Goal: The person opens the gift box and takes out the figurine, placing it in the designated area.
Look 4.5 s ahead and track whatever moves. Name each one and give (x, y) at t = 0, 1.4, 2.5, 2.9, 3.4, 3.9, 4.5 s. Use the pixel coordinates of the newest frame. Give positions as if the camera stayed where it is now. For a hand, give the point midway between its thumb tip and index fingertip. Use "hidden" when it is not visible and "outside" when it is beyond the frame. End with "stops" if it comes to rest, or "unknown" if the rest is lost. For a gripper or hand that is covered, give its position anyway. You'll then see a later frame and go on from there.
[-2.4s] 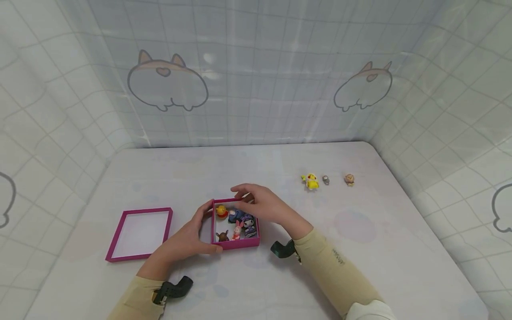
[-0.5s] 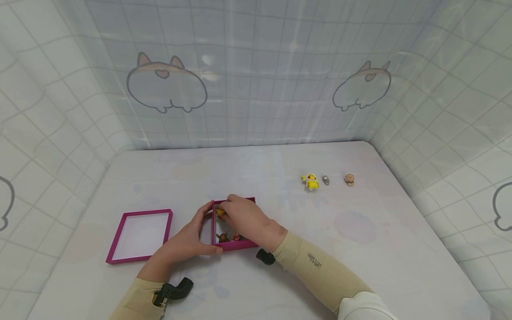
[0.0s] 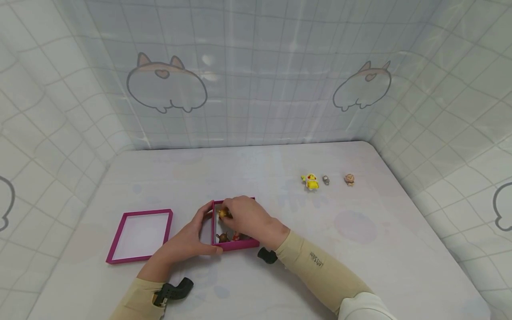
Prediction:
Winnie the Pooh figurine: (223, 213) (223, 216) (227, 212) (229, 208) (239, 197) (252, 190) (268, 179)
right hand: (215, 217) (212, 225) (214, 217) (216, 212) (225, 200) (239, 192) (256, 180)

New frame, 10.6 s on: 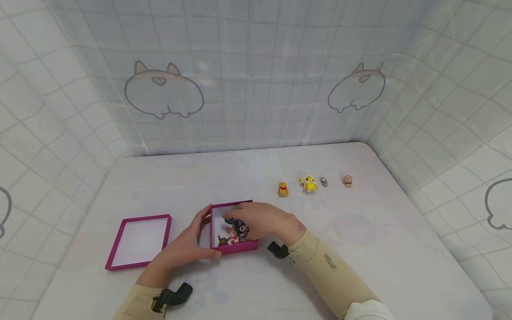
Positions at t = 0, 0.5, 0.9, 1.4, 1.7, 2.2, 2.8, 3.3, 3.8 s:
purple and black Kuromi figurine: (242, 228) (242, 218) (241, 212) (243, 207) (243, 205) (246, 196) (260, 193) (275, 193) (291, 197)
right hand: (226, 232) (226, 220) (227, 217) (229, 208) (230, 207) (233, 199) (248, 197) (265, 196) (281, 201)

